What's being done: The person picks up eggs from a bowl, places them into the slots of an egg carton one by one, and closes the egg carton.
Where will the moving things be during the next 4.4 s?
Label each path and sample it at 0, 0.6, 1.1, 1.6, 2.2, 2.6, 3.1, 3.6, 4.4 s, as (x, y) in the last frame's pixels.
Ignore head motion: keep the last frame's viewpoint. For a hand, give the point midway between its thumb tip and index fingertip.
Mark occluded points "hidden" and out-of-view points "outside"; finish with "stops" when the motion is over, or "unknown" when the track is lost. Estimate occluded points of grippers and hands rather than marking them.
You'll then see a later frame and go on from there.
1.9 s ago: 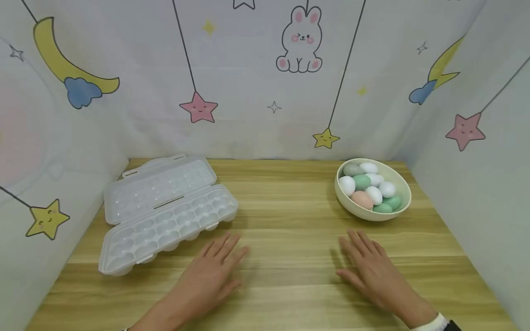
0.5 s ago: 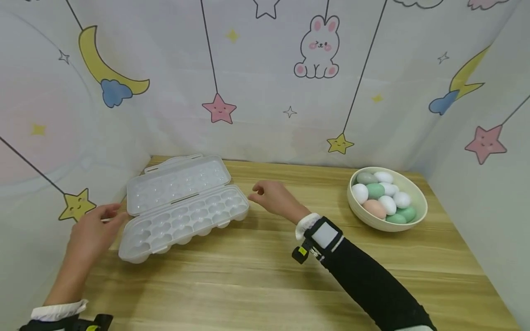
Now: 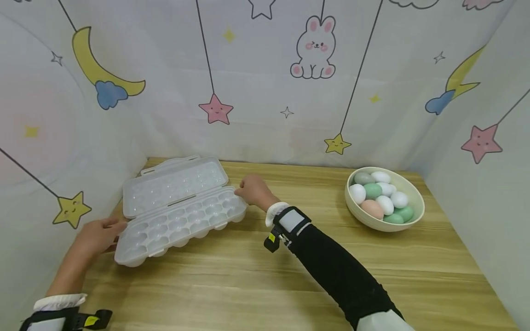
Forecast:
clear plastic egg carton: (180, 211) (181, 213) (187, 218) (201, 221) (226, 224) (249, 225) (271, 227) (283, 226) (284, 228)
left hand: (120, 221) (121, 232) (128, 235) (142, 235) (168, 232) (192, 228) (214, 226) (226, 226) (227, 231)
right hand: (236, 194) (241, 198) (247, 207) (258, 218) (283, 231) (303, 235) (324, 243) (338, 247) (338, 249)

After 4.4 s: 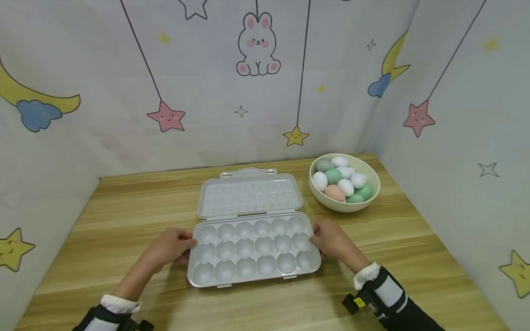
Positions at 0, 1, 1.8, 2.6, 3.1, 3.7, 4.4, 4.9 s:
white egg: (359, 180) (359, 180) (359, 180) (356, 180) (354, 181) (353, 181) (350, 172) (333, 176)
right hand: (306, 238) (323, 218) (346, 180) (348, 180) (346, 180) (347, 180) (343, 170) (323, 177)

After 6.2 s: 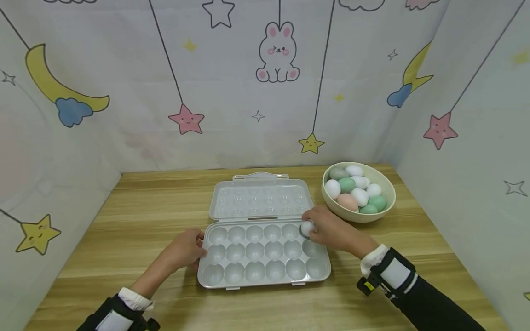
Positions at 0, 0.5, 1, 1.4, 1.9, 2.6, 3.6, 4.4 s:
right hand: (302, 225) (301, 225) (300, 224) (305, 218) (326, 190) (326, 174) (325, 182) (323, 187)

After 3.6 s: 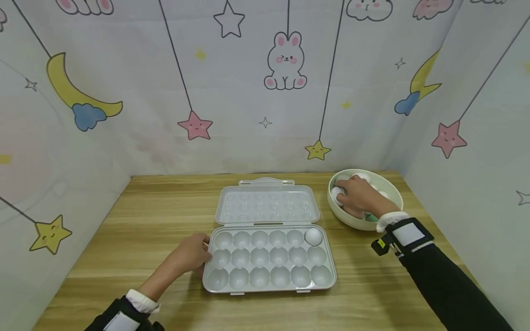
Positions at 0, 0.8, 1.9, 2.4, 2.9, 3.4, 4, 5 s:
white egg: (337, 194) (337, 193) (341, 179) (324, 191) (305, 213) (297, 230) (294, 237) (294, 236)
right hand: (331, 188) (329, 193) (334, 180) (317, 192) (297, 214) (289, 230) (287, 237) (285, 236)

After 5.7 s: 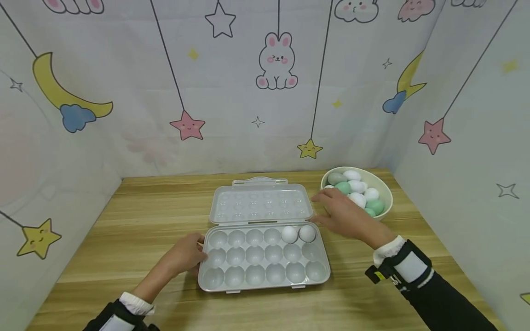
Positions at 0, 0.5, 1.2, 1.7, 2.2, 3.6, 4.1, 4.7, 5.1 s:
peach-colored egg: (344, 204) (342, 204) (341, 204) (340, 204) (341, 204) (289, 200) (276, 219) (270, 228) (270, 234)
right hand: (308, 209) (329, 200) (331, 202) (329, 204) (329, 202) (283, 200) (271, 218) (261, 227) (262, 233)

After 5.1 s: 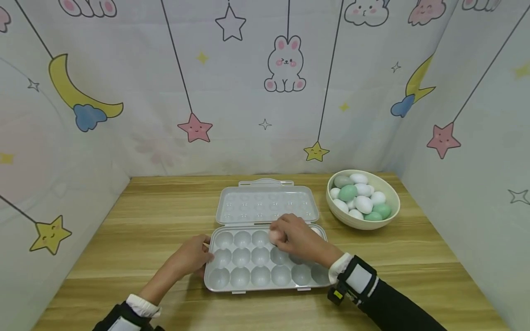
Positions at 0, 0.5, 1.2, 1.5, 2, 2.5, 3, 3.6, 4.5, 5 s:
white egg: (378, 199) (378, 199) (378, 199) (378, 199) (378, 199) hidden hidden (369, 193) (366, 195) (366, 179)
right hand: (269, 235) (270, 235) (271, 233) (279, 223) (317, 197) (352, 193) (354, 196) (350, 203) (357, 194) (355, 179)

